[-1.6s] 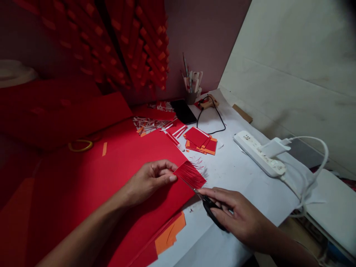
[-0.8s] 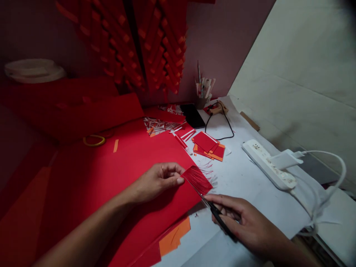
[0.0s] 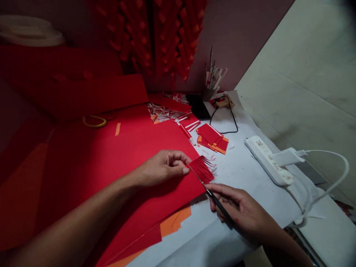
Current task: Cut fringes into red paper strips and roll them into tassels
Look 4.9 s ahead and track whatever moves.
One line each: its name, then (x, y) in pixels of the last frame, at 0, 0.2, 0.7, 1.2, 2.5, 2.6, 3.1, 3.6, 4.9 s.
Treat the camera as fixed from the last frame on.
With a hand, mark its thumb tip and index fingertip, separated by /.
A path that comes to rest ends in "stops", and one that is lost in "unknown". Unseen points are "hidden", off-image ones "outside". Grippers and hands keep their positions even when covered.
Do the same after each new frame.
black-handled scissors: (214, 197) (214, 198) (215, 198) (218, 199) (222, 203) (223, 204) (219, 202) (218, 198) (218, 197)
red paper strip with fringed end: (161, 201) (162, 202) (162, 201) (161, 204) (158, 192) stops
left hand: (194, 169)/(191, 171) (194, 169)/(191, 172) (194, 172)/(193, 176) (196, 175)/(194, 178) (185, 153)/(178, 161) stops
right hand: (211, 204)/(201, 188) (212, 202)/(202, 187) (214, 203)/(203, 191) (221, 201)/(206, 193) (229, 218)/(210, 195) (229, 217)/(210, 194) (226, 215)/(205, 192) (225, 215)/(207, 191) (224, 213)/(206, 188)

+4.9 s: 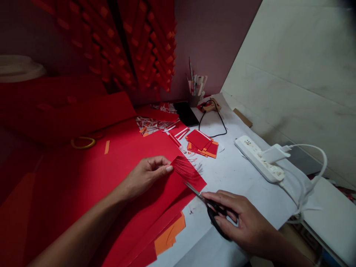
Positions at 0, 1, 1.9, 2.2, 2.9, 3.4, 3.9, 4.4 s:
left hand: (175, 166)/(170, 173) (174, 167)/(170, 174) (174, 166)/(170, 173) (174, 167)/(170, 174) (175, 167)/(171, 174) (178, 177)/(171, 177) (180, 179)/(172, 180) (181, 179)/(172, 180)

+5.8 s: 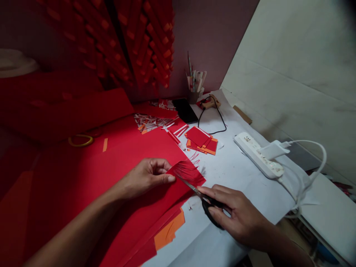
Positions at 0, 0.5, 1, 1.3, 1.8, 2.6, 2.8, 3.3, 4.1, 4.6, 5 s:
black-handled scissors: (205, 200) (203, 199) (202, 198) (201, 197) (201, 198) (215, 208) (215, 209) (212, 207) stops
right hand: (211, 212)/(194, 192) (209, 211)/(193, 192) (208, 208)/(192, 190) (209, 208)/(192, 189) (209, 208)/(191, 190) (224, 224)/(203, 201) (225, 226)/(205, 203) (220, 223)/(201, 201) (219, 224)/(200, 202) (218, 221)/(200, 201) (217, 217)/(199, 198)

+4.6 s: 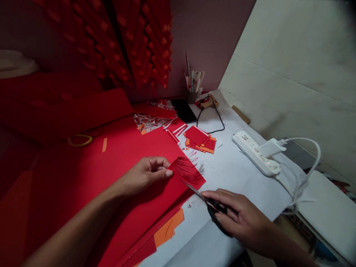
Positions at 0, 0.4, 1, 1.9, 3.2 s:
black-handled scissors: (210, 202) (210, 203) (207, 200) (204, 199) (200, 196)
left hand: (176, 171)/(167, 176) (176, 172)/(167, 176) (177, 173)/(170, 175) (177, 173)/(172, 173) (176, 179)/(175, 179)
right hand: (216, 218)/(199, 198) (215, 214)/(198, 196) (213, 213)/(194, 192) (211, 209)/(193, 192) (204, 205)/(188, 188)

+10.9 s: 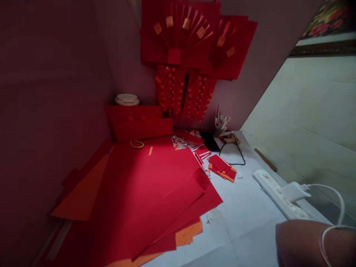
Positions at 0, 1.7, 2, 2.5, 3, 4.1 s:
black-handled scissors: hidden (266, 161) (230, 181) (223, 201) (223, 206) (226, 207)
red paper strip with fringed end: (166, 210) (166, 210) (167, 210) (172, 206) stops

